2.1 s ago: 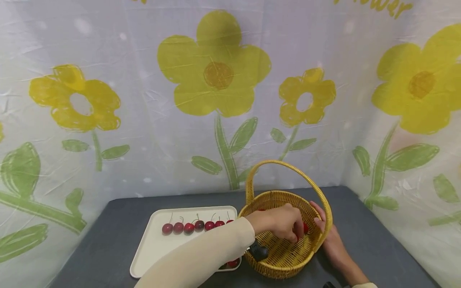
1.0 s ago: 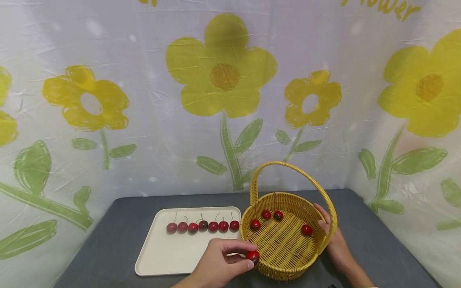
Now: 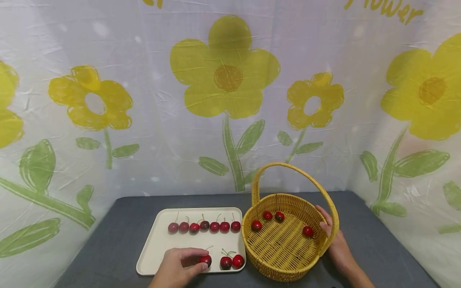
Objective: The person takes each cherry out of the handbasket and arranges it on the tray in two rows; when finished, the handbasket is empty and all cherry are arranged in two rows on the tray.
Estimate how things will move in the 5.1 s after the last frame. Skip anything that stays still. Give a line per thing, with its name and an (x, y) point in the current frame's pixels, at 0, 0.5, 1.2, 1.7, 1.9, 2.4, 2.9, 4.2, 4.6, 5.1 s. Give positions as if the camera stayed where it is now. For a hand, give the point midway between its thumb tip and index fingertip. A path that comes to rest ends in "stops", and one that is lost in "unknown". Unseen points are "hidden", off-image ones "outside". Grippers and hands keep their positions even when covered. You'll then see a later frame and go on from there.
red cherry: (308, 231) (308, 231) (308, 231) (308, 231) (308, 231) (308, 231) (308, 231) (304, 236) (303, 225) (261, 230)
left hand: (205, 258) (213, 261) (210, 253) (227, 231) (245, 223) (284, 214) (305, 221) (300, 237) (300, 228) (257, 228)

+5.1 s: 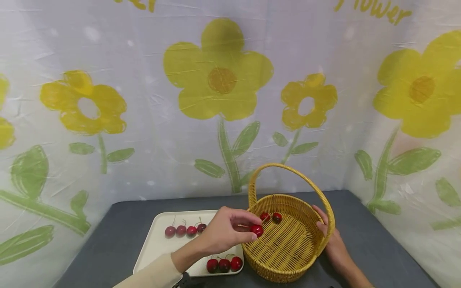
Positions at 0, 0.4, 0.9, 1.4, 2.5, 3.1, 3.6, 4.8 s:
red cherry: (257, 230) (204, 247) (194, 267) (201, 267) stops
left hand: (254, 229) (203, 243) (192, 266) (200, 264) (198, 255) (258, 233) (278, 214) (255, 231)

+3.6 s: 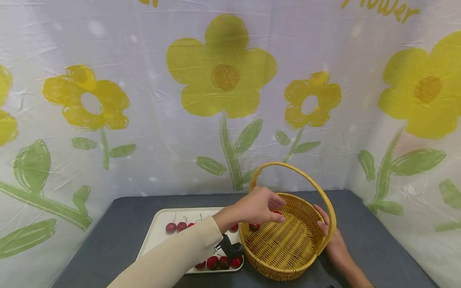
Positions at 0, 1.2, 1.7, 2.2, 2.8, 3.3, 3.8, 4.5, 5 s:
red cherry: (254, 226) hidden hidden (267, 226) (248, 216) (204, 230) (183, 254) (188, 263) (189, 264)
left hand: (279, 213) (255, 229) (250, 233) (265, 227) (244, 215) (203, 227) (183, 252) (188, 263) (189, 263)

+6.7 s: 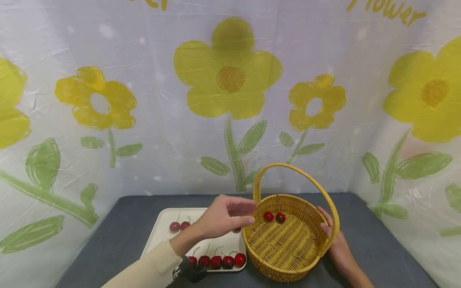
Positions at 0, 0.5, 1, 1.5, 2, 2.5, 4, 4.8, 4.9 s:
red cherry: (268, 216) (268, 216) hidden hidden hidden (255, 232) (190, 254) (175, 260) (176, 262)
left hand: (250, 212) (273, 206) (268, 215) (266, 216) (265, 219) (260, 227) (189, 251) (175, 259) (175, 260)

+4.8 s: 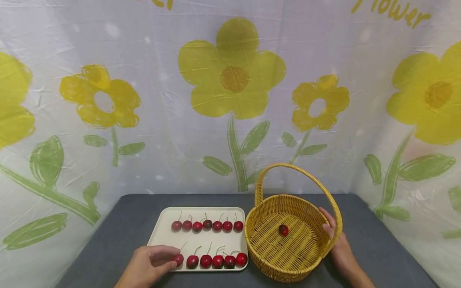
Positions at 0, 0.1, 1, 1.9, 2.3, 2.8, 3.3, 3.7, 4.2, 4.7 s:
dark red cherry: (283, 230) (283, 230) (283, 230) (283, 230) (283, 230) (283, 230) (287, 231) (290, 232) (263, 224) (187, 230)
left hand: (177, 258) (177, 258) (178, 258) (229, 227) (273, 220) (287, 222) (276, 226) (282, 234) (260, 225) (187, 228)

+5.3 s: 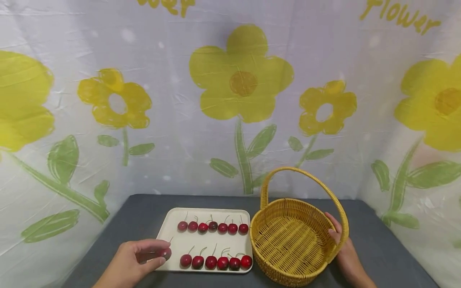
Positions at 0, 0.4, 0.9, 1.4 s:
dark red cherry: (166, 253) (169, 257) (173, 259) (170, 262)
left hand: (165, 251) (169, 257) (173, 259) unknown

